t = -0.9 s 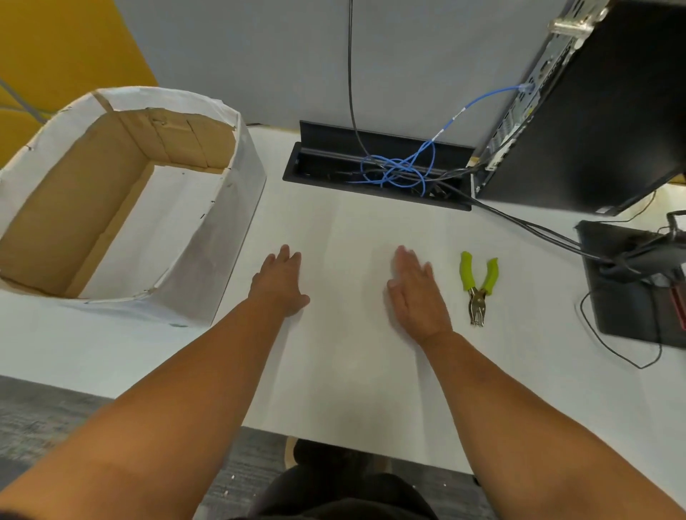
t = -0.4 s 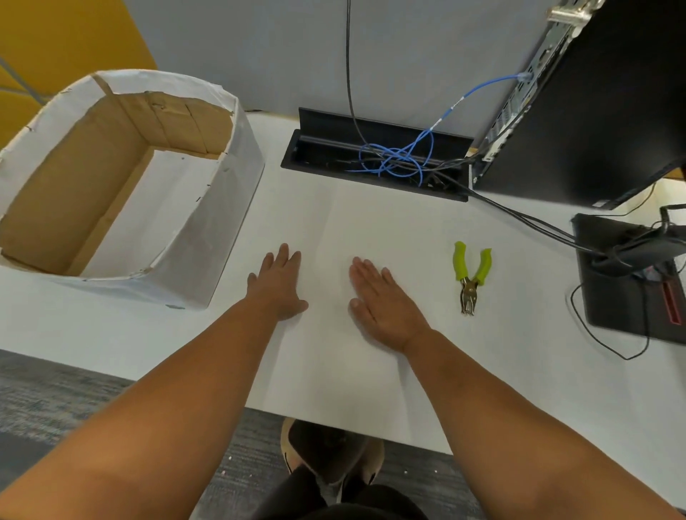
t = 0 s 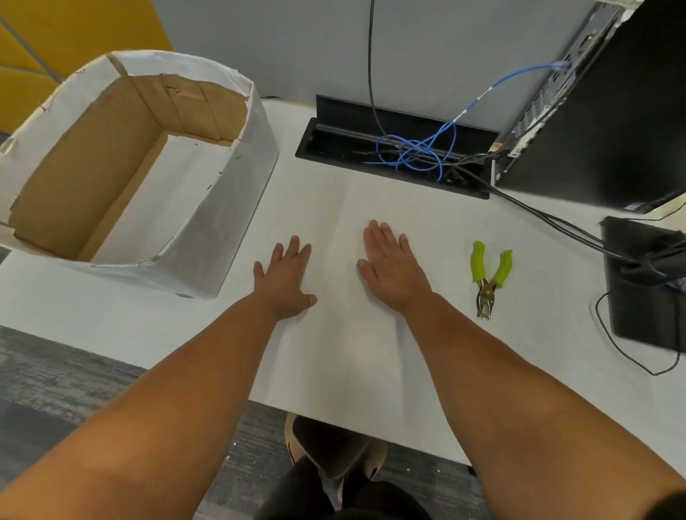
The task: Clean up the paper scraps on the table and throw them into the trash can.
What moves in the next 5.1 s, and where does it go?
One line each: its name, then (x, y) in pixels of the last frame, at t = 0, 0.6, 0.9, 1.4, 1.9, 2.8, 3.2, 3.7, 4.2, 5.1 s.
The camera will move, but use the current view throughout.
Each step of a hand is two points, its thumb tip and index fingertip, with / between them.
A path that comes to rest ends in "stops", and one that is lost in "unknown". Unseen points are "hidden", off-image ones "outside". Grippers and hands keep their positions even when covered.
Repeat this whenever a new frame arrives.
left hand: (312, 295)/(304, 241) (313, 296)/(298, 245) (305, 303)/(294, 254) (299, 323)/(287, 265) (298, 321)/(287, 263) (302, 344)/(296, 299) (304, 359)/(297, 317) (302, 380)/(290, 342) (291, 409)/(286, 403) (332, 403)/(354, 406)
right hand: (364, 259)/(370, 228) (368, 273)/(365, 242) (347, 310)/(334, 276) (381, 310)/(379, 275) (341, 327)/(332, 288) (407, 375)/(420, 336) (347, 413)/(350, 364) (364, 405)/(379, 359) (369, 380)/(371, 337) (345, 429)/(330, 385)

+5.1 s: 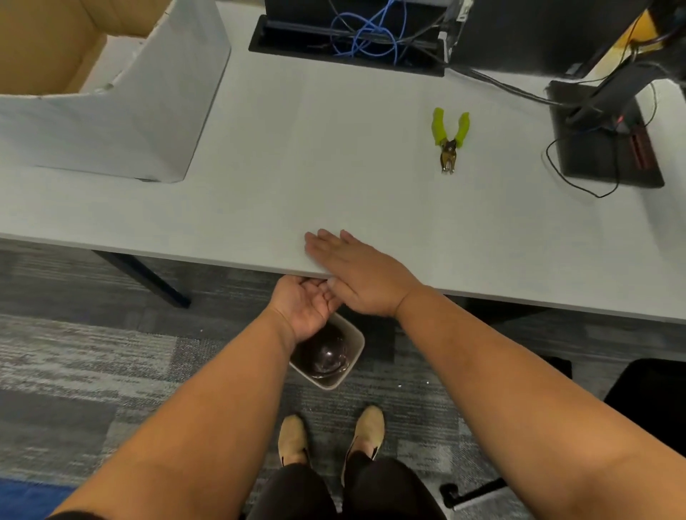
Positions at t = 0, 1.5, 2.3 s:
tiny white paper scraps: (314, 299) (313, 339) hidden
left hand: (314, 265)/(336, 263) (310, 316)/(323, 326) (316, 325)/(321, 333)
right hand: (329, 276)/(310, 240) (347, 257)/(343, 227) (347, 257)/(341, 228)

